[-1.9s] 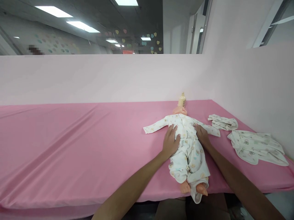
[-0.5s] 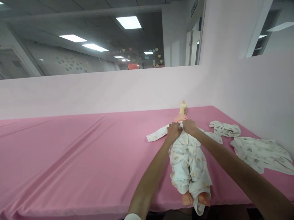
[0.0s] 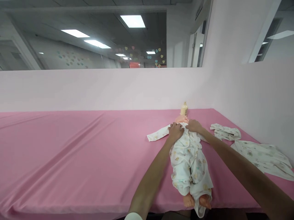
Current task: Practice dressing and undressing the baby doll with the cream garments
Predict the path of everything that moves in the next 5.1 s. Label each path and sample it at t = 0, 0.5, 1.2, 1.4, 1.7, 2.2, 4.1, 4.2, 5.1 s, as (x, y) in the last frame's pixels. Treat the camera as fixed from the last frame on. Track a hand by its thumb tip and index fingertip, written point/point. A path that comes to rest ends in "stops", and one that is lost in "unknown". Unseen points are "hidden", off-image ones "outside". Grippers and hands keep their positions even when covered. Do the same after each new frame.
left hand: (183, 128)/(182, 127) (183, 125)/(184, 126) (182, 127)/(180, 129) (181, 127)/(179, 129) (182, 128)/(180, 130) (181, 129)/(183, 131) (183, 131)/(181, 133) (185, 133)/(183, 135) (184, 132)/(184, 137)

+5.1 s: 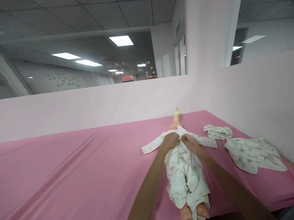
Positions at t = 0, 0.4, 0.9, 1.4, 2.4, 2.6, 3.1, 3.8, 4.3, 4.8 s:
baby doll with white body: (181, 151) (181, 151) (181, 151) (181, 151) (179, 144) (179, 145) (182, 143) (183, 141) (184, 140) (181, 143)
cream printed baby shirt: (180, 142) (181, 142) (177, 137) (177, 140) (174, 142) (175, 142) (166, 146) (163, 147) (164, 147) (177, 145)
left hand: (177, 139)/(177, 144) (179, 140)/(179, 144) (156, 134)/(156, 136) (152, 139)/(148, 135) (154, 134)/(155, 136) (154, 135)/(155, 137) (151, 138)/(151, 140) stops
right hand: (181, 138)/(181, 141) (184, 139)/(181, 141) (198, 133)/(196, 135) (211, 134)/(208, 133) (166, 139)/(165, 136) (165, 142)/(163, 136) (168, 138)/(164, 132) (164, 138)/(161, 135) (162, 135)/(160, 132) (155, 139)/(155, 135)

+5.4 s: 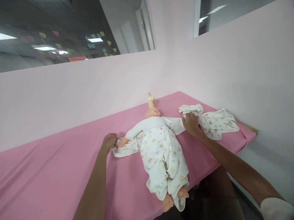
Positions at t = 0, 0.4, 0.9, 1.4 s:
left hand: (118, 135)/(118, 135) (143, 119)/(144, 119) (165, 123)/(166, 120) (170, 124)/(171, 122)
right hand: (184, 117)/(185, 117) (189, 119)/(188, 122) (197, 114)/(195, 115) (194, 115)/(196, 114)

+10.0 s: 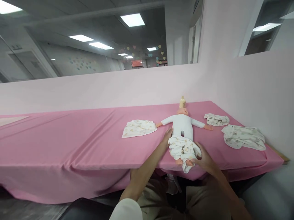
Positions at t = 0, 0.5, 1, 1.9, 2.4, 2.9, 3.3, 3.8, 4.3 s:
cream printed baby pants: (184, 150) (185, 152) (187, 155) (190, 165) (190, 180) outside (183, 176) (180, 207) (199, 181)

